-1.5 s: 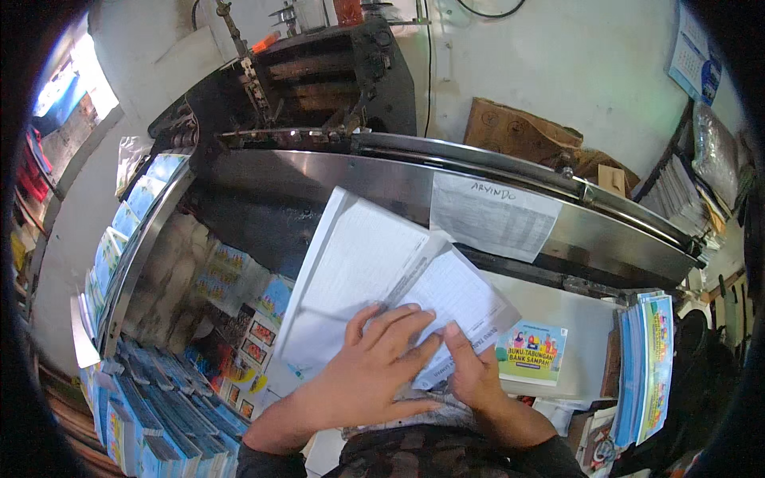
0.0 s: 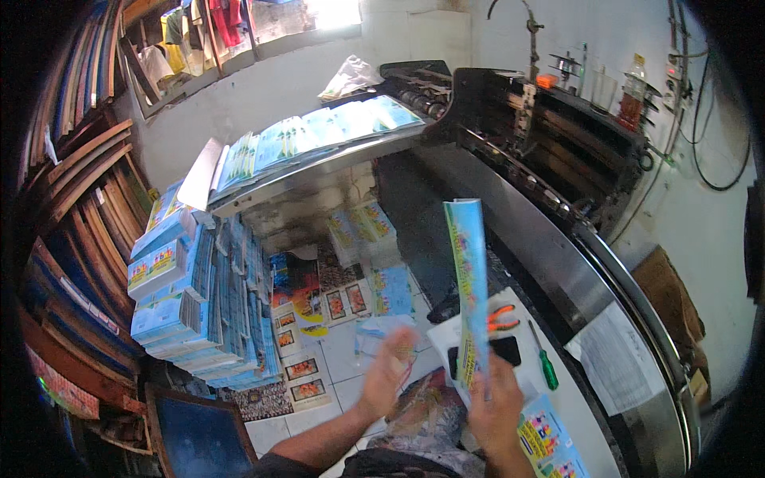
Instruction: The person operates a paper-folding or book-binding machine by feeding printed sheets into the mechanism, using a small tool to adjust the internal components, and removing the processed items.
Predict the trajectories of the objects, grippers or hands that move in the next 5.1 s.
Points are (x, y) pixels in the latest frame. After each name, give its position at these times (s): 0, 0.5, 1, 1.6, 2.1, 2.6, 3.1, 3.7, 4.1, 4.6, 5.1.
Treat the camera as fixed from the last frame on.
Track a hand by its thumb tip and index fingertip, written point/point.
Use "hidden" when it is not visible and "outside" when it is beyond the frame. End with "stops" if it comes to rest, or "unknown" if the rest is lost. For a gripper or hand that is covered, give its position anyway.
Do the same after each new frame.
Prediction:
blue printed booklet: (469, 293) (388, 92) (402, 108) (423, 133) (423, 133) (423, 133) hidden hidden hidden hidden hidden
blue printed booklet: (550, 442) (550, 442) (550, 442) (525, 454) (637, 310) (627, 313) stops
blue printed booklet: hidden hidden hidden (542, 452) (542, 452) (542, 452) (541, 444) (543, 429) (540, 423) (674, 242) (527, 208)
left hand: (407, 353)/(404, 332) (374, 99)/(358, 97) (413, 162)/(414, 150) (462, 285)/(454, 287) (461, 288)/(448, 292) (453, 299)/(444, 301) (461, 299)/(453, 304) stops
right hand: (461, 387)/(467, 359) (540, 410)/(550, 390) outside/(563, 475) outside/(553, 470) (637, 346)/(638, 330) outside/(542, 468) outside/(551, 465) outside/(552, 467) outside/(569, 477) (701, 323)/(701, 293) (549, 475)/(574, 450)

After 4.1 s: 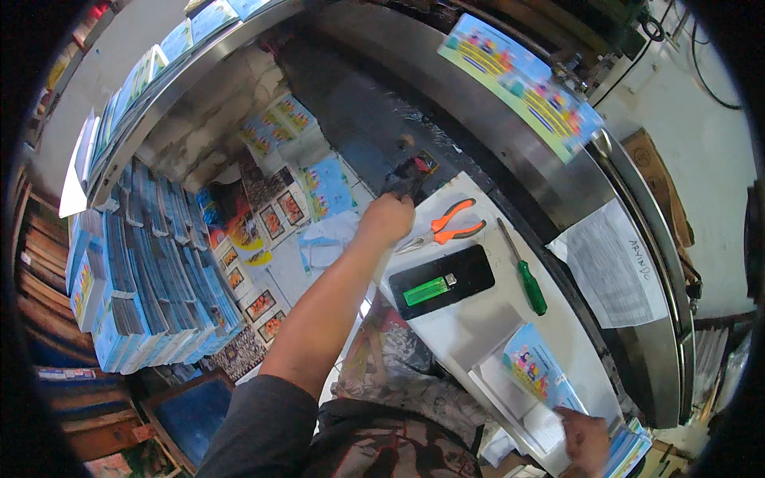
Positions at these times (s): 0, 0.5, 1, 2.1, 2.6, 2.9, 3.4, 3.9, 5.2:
blue printed booklet: (532, 382) (718, 155) (480, 54) (480, 54) (480, 54) (480, 54) hidden hidden hidden
blue printed booklet: hidden (530, 386) (530, 386) (638, 191) (486, 65) stops
blue printed booklet: hidden hidden hidden (531, 381) (531, 381) (531, 381) (531, 377) (661, 161) (572, 136)
right hand: (568, 431)/(567, 414) (716, 256)/(719, 219) (546, 415)/(571, 383) (664, 255)/(660, 224) (526, 429)/(555, 392) (521, 433)/(552, 396) (556, 426)/(559, 413) (664, 242)/(662, 215) (569, 172)/(572, 153)

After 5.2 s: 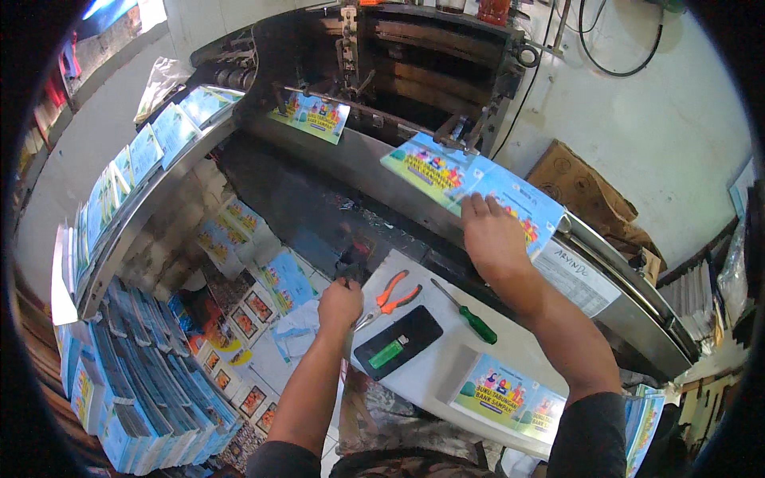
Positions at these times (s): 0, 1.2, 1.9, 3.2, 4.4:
blue printed booklet: (472, 191) (638, 105) (639, 157) (571, 255) (577, 249)
left hand: (353, 282)/(348, 284) (361, 277)/(361, 285) (333, 256)/(333, 257) (561, 240)/(556, 216) (357, 216)/(354, 217)
right hand: (476, 223)/(475, 206) (664, 155)/(661, 132) (668, 170)/(671, 156) (581, 329)/(586, 314) (588, 357)/(600, 348)

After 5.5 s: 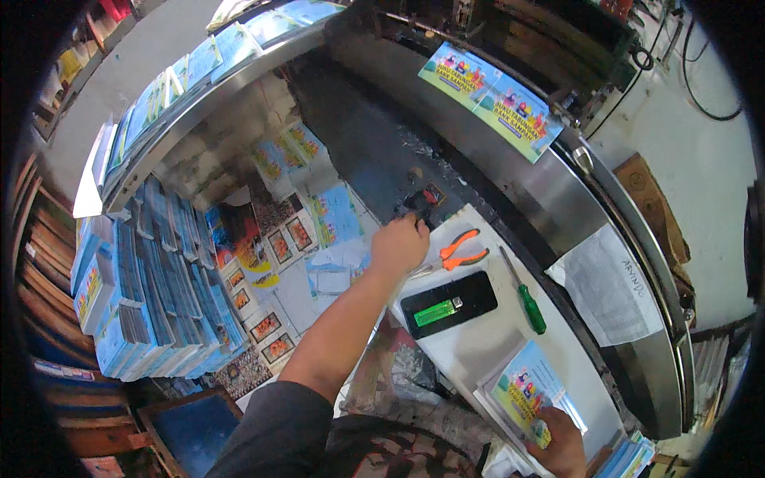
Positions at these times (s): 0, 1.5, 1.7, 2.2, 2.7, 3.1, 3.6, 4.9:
blue printed booklet: (490, 102) (458, 72) (455, 99) (520, 425) (519, 378) (538, 386) (547, 387) (547, 387)
orange-handled pliers: (452, 256) (452, 256) (452, 256) (452, 256) (452, 256) (452, 256) (459, 253) (490, 29)
left hand: (421, 224)/(412, 226) (424, 224)/(417, 228) (433, 226)/(424, 231) (416, 222)/(406, 223) (410, 220)/(401, 219) (429, 225)/(421, 214) (457, 270)/(455, 242) (454, 233)/(452, 219)
right hand: (533, 440)/(543, 412) (459, 110)/(465, 99) (419, 145)/(426, 131) (582, 461)/(594, 427) (562, 434)/(571, 421) (579, 416)/(610, 405) (564, 355)/(577, 320) (513, 47)/(520, 41)

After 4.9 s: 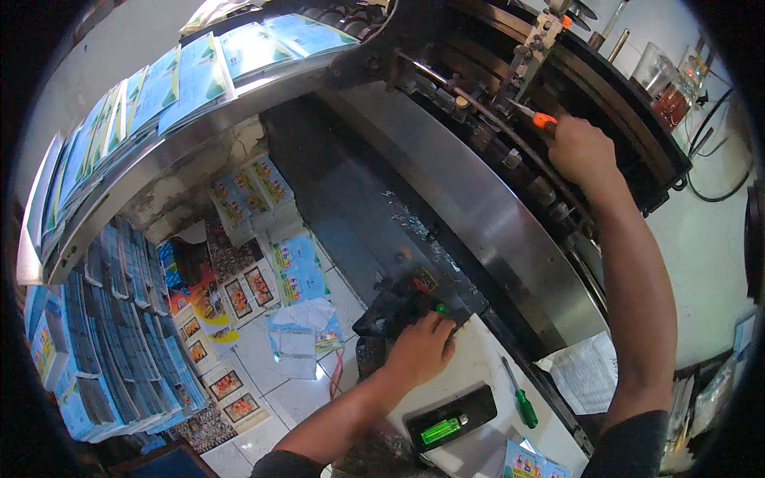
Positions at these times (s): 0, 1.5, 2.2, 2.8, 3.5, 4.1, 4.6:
orange-handled pliers: (538, 118) (529, 129) (512, 123) (508, 123) (514, 117) (515, 122) (545, 120)
left hand: (452, 342)/(449, 326) (467, 127)/(463, 128) (483, 139)/(479, 137) (478, 134)/(471, 133) (483, 137)/(478, 135) (450, 155)/(446, 155) (390, 304)/(376, 281)
right hand: (556, 144)/(563, 136) (540, 158)/(542, 150) (509, 142)/(518, 140) (509, 138)/(515, 136) (506, 139)/(509, 133) (523, 144)/(532, 138) (550, 144)/(556, 134)

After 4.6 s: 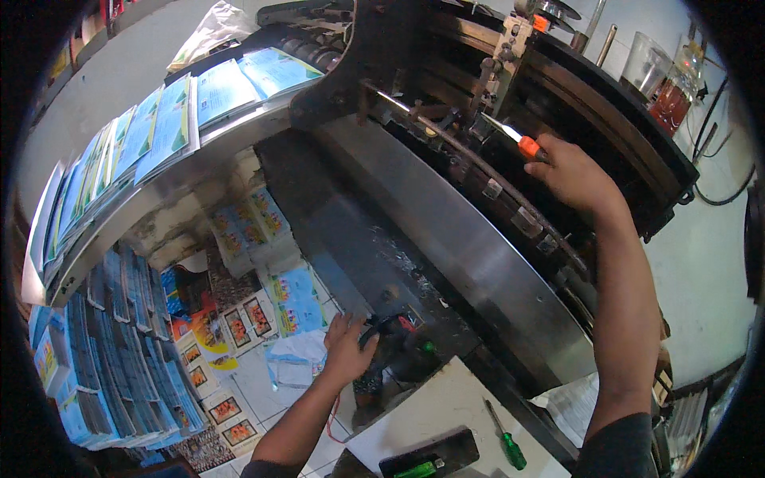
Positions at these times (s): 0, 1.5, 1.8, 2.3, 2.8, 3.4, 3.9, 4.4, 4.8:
orange-handled pliers: (524, 142) (509, 139) (508, 137) (506, 134) (505, 130) hidden hidden hidden hidden
left hand: (376, 342)/(362, 319) (394, 429)/(390, 419) stops
right hand: (533, 168)/(540, 156) (528, 156)/(532, 144) (523, 148)/(525, 134) (522, 139)/(524, 135) (521, 140)/(526, 135) (525, 152)/(526, 132) (528, 158)/(525, 130) (520, 161)/(523, 143) (523, 152)/(527, 138)

